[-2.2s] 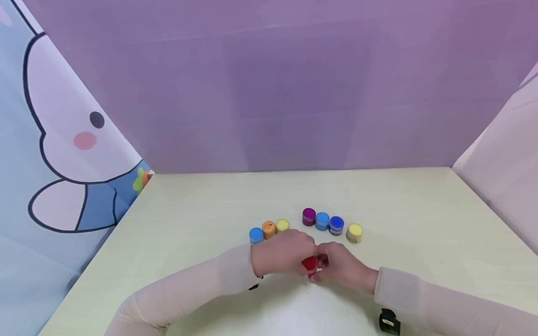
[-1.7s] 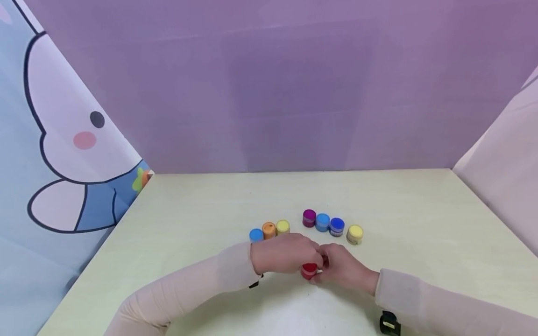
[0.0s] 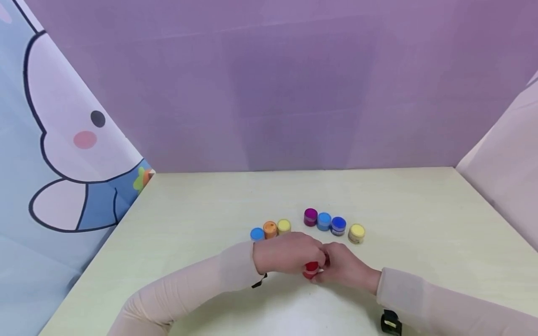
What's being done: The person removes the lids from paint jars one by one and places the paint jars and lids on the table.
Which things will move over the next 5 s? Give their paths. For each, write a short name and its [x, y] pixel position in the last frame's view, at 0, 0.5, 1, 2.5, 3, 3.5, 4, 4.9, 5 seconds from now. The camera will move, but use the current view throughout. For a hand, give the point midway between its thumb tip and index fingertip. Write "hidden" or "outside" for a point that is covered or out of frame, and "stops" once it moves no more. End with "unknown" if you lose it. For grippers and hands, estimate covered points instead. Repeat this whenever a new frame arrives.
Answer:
red jar lid: [312, 266] [313, 264] [311, 261] [309, 258] [286, 262] [273, 282] [270, 307] stops
left hand: [311, 273] [313, 269] [312, 268] [310, 262] [288, 267] [274, 290] [270, 314] [283, 288] [286, 282]

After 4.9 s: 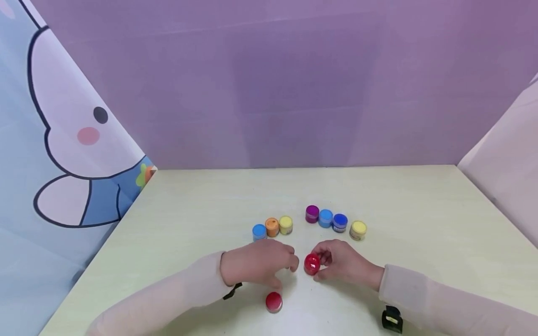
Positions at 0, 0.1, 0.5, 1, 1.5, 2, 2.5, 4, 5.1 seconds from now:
red paint jar: [312, 265] [312, 265] [312, 265] [313, 266] [299, 261] [262, 254] [238, 249] stops
light blue paint jar: [259, 232] [259, 232] [259, 232] [259, 232] [259, 232] [259, 232] [259, 232] [259, 232] [298, 258]
left hand: [286, 283] [289, 278] [311, 268] [316, 269] [299, 265] [262, 258] [237, 255] [261, 234] [298, 260]
right hand: [310, 270] [311, 269] [319, 267] [323, 266] [318, 266] [316, 263] stops

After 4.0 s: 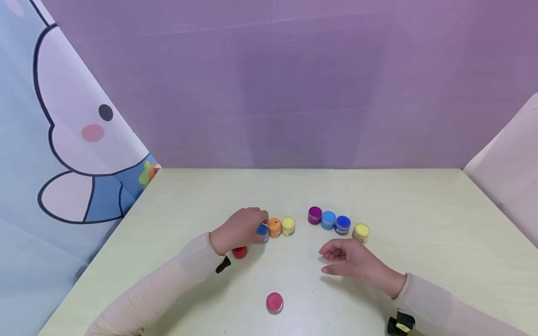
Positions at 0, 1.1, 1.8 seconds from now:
light blue paint jar: [262, 232] [300, 258] [317, 263]
left hand: [264, 234] [300, 261] [316, 266]

